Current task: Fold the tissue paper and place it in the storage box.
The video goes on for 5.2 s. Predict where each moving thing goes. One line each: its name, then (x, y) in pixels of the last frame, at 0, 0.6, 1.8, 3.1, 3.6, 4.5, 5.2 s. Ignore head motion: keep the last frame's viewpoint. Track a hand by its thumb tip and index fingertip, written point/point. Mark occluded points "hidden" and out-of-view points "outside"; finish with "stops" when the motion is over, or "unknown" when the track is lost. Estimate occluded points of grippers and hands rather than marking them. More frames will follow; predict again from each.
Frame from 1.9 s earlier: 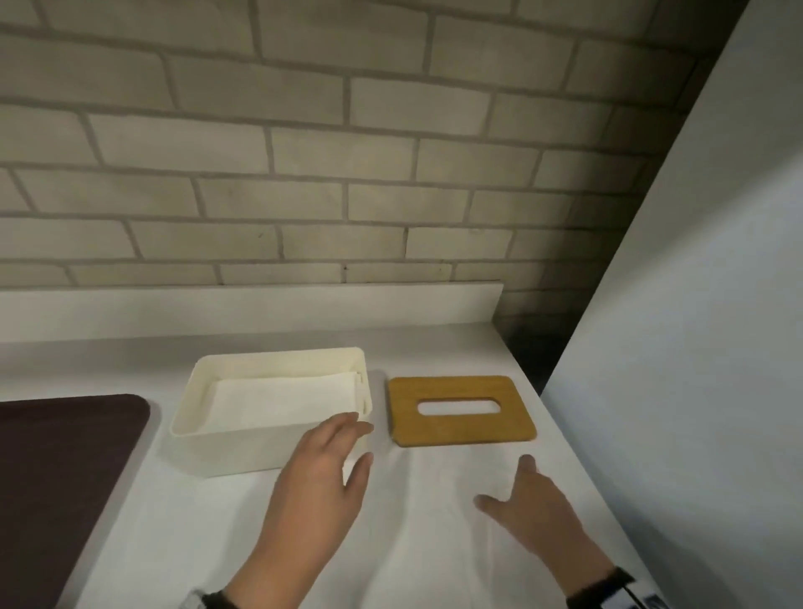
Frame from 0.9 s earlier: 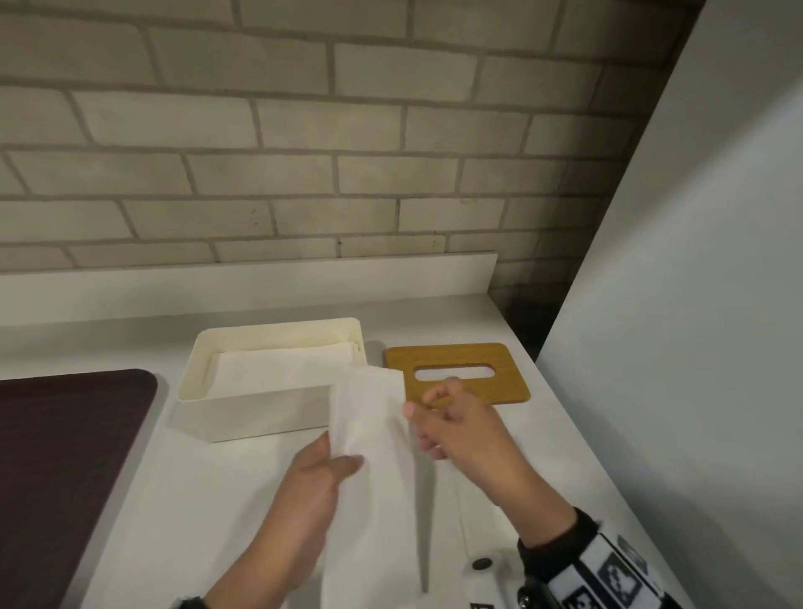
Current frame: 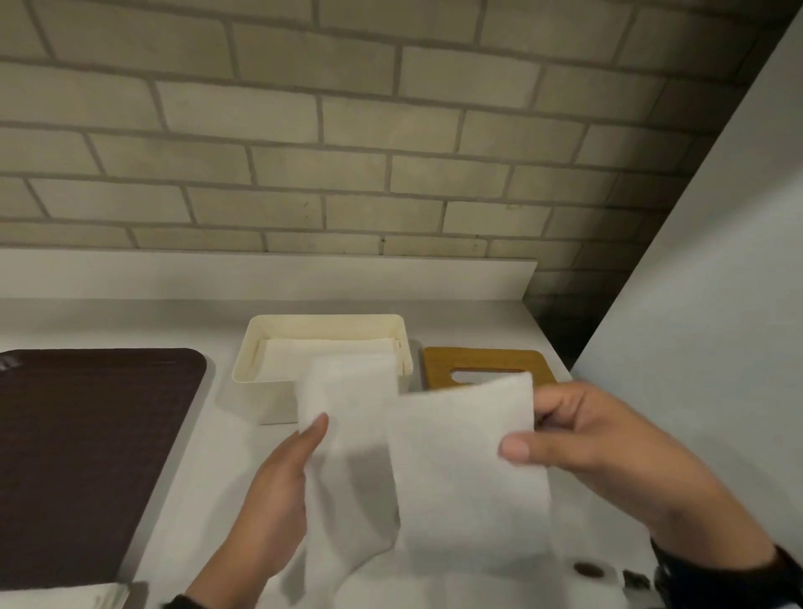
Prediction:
stack of white tissue paper: (376, 471) (430, 473) (360, 467) (367, 462) (378, 466) (412, 433) (409, 404)
left hand: (329, 416)/(355, 413) (394, 397)/(430, 405) (334, 422)/(364, 416) (343, 417)/(368, 414) (357, 425)/(379, 419) (405, 397)/(422, 387) (398, 405)/(382, 389)
right hand: (499, 452)/(467, 431) (443, 391)/(445, 381) (517, 533)/(473, 510) (511, 513)/(464, 501) (510, 509)/(478, 509) (423, 392)/(443, 368) (423, 412)/(418, 398)

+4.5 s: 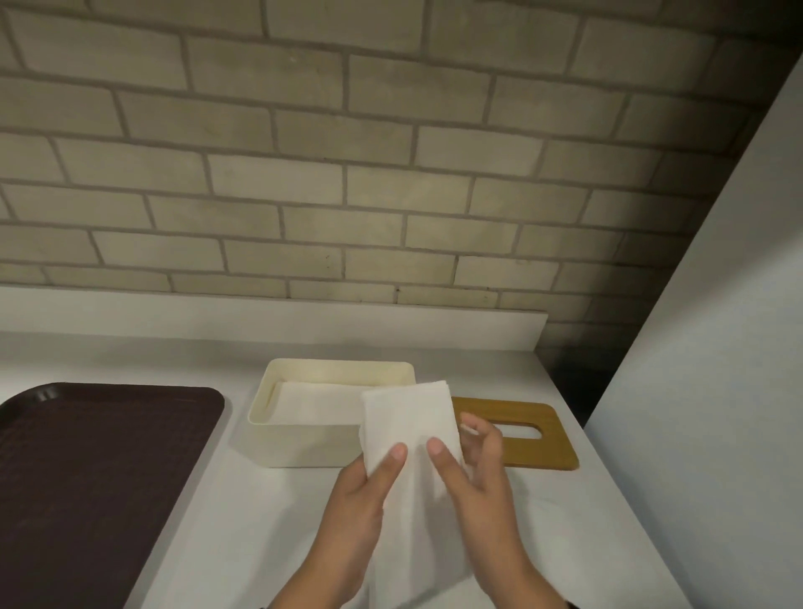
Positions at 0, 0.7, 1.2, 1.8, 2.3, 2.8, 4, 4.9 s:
stack of white tissue paper: (412, 483) (412, 450) (360, 414) (329, 389) (332, 399) (334, 397) stops
stack of white tissue paper: hidden hidden hidden hidden hidden hidden (491, 604) (458, 454)
left hand: (408, 446)/(426, 438) (403, 454)/(388, 437) (334, 403)/(334, 384) (283, 400)/(285, 361) (318, 408)/(332, 385) (310, 413)/(311, 396) (414, 469)/(419, 436) (445, 449)/(434, 422)
right hand: (427, 443)/(448, 419) (427, 463)/(423, 448) (419, 471)/(422, 437) (397, 376)/(379, 349) (345, 419)/(339, 392) (380, 389)/(375, 375) outside (489, 425)/(484, 399)

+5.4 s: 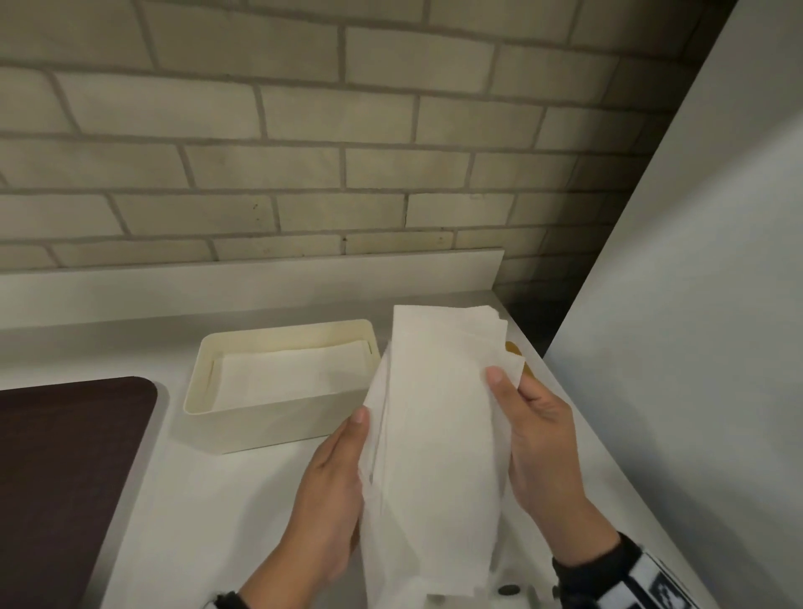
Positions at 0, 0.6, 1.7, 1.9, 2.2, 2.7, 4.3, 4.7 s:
stack of white tissue paper: (439, 446) (430, 437) (399, 423) (394, 432) (406, 436) (406, 432) (420, 416) (415, 387)
left hand: (369, 405)/(389, 399) (365, 382)/(415, 385) (369, 372)/(399, 364) (389, 381)/(425, 381) (392, 382)/(428, 385) (381, 377)/(414, 389) (368, 384)/(394, 379) (399, 389)/(416, 362)
right hand: (493, 376)/(480, 365) (477, 355)/(468, 350) (434, 390)/(467, 354) (398, 397)/(414, 365) (422, 383)/(416, 361) (432, 390)/(415, 360) (473, 369)/(445, 383) (426, 369)/(401, 385)

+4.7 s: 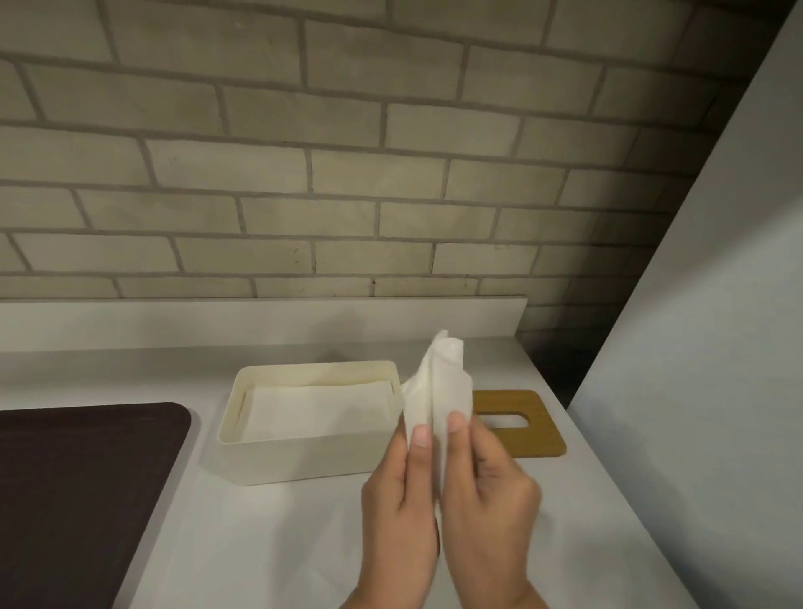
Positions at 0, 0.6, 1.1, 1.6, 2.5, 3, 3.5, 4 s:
stack of white tissue paper: (438, 433) (424, 444) (418, 446) (407, 458) (407, 457) (405, 460) (405, 411) (402, 462)
left hand: (424, 434)/(440, 408) (397, 416)/(418, 397) (399, 418)/(418, 409) (383, 433)/(390, 427) (403, 434)/(392, 408) (405, 440)/(393, 423) (400, 419)/(382, 382) (390, 422)/(410, 407)
right hand: (451, 417)/(426, 430) (505, 399)/(502, 362) (431, 442)/(460, 389) (424, 434)/(420, 408) (421, 434)/(409, 414) (436, 434)/(419, 406) (410, 424)/(398, 416) (419, 411)/(404, 422)

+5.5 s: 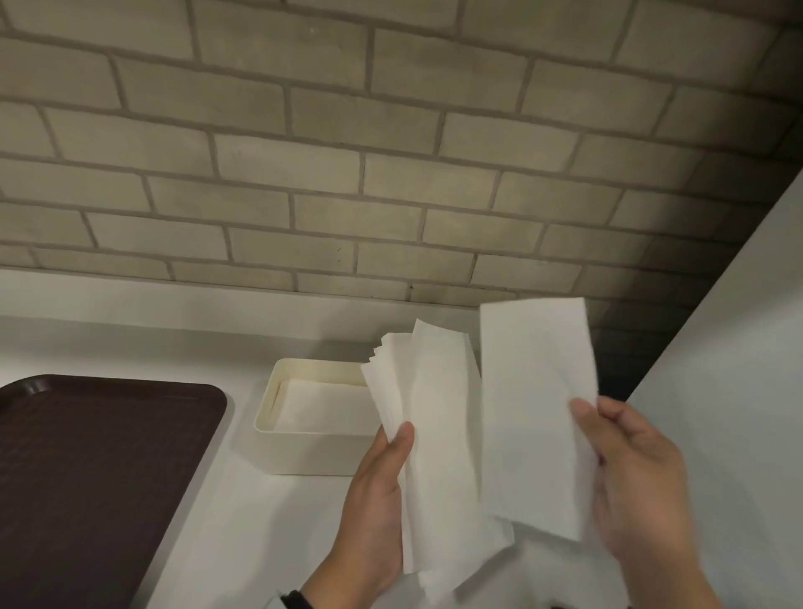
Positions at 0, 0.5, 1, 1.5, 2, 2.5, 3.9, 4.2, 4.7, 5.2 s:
stack of white tissue paper: (439, 458) (463, 445) (452, 458) (440, 447) (453, 436) (449, 442) (443, 446) (446, 447) (448, 449) (379, 369)
left hand: (417, 425)/(434, 405) (455, 450)/(457, 411) (439, 450)/(455, 421) (405, 432)/(416, 411) (443, 425)/(427, 384) (460, 446)/(429, 393) (429, 422)/(427, 399) (450, 427)/(430, 405) (444, 415)/(433, 414) (317, 353)/(295, 330)
right hand: (576, 400)/(573, 403) (495, 415)/(500, 420) (480, 410)/(476, 405) (461, 442)/(455, 416) (468, 431)/(470, 405) (438, 439)/(453, 411) (447, 439)/(441, 420) (444, 436)/(438, 420) (440, 420)/(440, 414) (440, 361)/(439, 356)

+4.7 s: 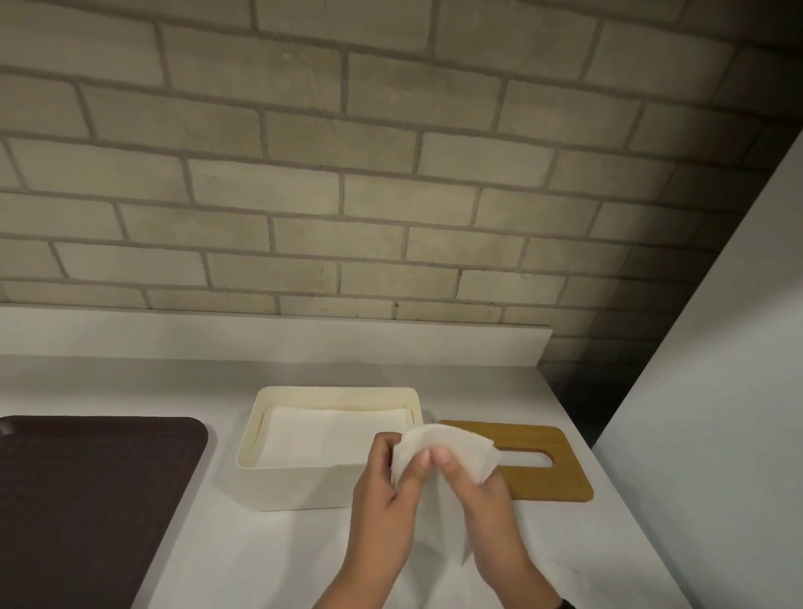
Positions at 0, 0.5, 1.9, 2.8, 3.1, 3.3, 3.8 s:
stack of white tissue paper: (439, 477) (365, 396) (339, 440) (350, 438) (335, 439) stops
left hand: (433, 444)/(422, 442) (299, 384)/(275, 361) (258, 419)/(265, 406) (310, 431)/(318, 393) (372, 514)/(385, 477) (407, 562)/(422, 526) (434, 581)/(445, 539)
right hand: (429, 448)/(429, 440) (427, 384)/(426, 379) (400, 412)/(384, 413) (379, 427)/(376, 396) (586, 514)/(582, 502) (610, 597)/(609, 579) (550, 608)/(557, 560)

